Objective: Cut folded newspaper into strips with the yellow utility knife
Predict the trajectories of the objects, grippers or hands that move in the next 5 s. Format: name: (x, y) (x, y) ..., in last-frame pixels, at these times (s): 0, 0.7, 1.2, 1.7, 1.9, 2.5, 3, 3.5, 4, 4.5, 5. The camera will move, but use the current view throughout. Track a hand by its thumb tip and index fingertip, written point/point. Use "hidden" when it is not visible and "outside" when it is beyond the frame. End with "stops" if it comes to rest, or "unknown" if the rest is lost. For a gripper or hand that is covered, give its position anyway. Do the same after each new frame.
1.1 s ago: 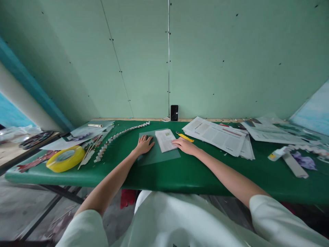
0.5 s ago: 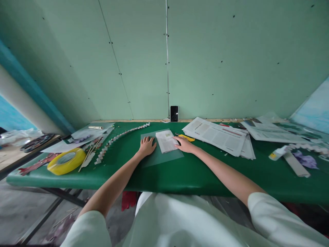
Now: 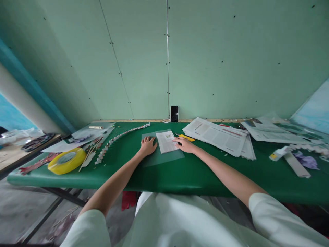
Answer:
yellow utility knife: (187, 138) (187, 138) (187, 138) (187, 138) (187, 138) (187, 138) (187, 138) (185, 137) (188, 138) (188, 148) (187, 149)
left hand: (156, 143)/(155, 138) (161, 138)/(159, 134) (162, 140)/(159, 135) (168, 139)/(168, 133) (169, 139)/(168, 133) (169, 138)/(166, 133) (169, 138)/(167, 133) (171, 141)/(173, 137) (176, 148)/(175, 143) (174, 146)/(176, 145) (171, 147)/(174, 147)
right hand: (175, 145)/(171, 141) (175, 144)/(172, 140) (172, 139)/(171, 142) (171, 138)/(168, 135) (170, 138)/(168, 133) (171, 145)/(170, 138) (177, 158)/(175, 150) (184, 139)/(184, 135) (188, 140)/(186, 140) (186, 151)/(185, 149) (186, 151)/(184, 150)

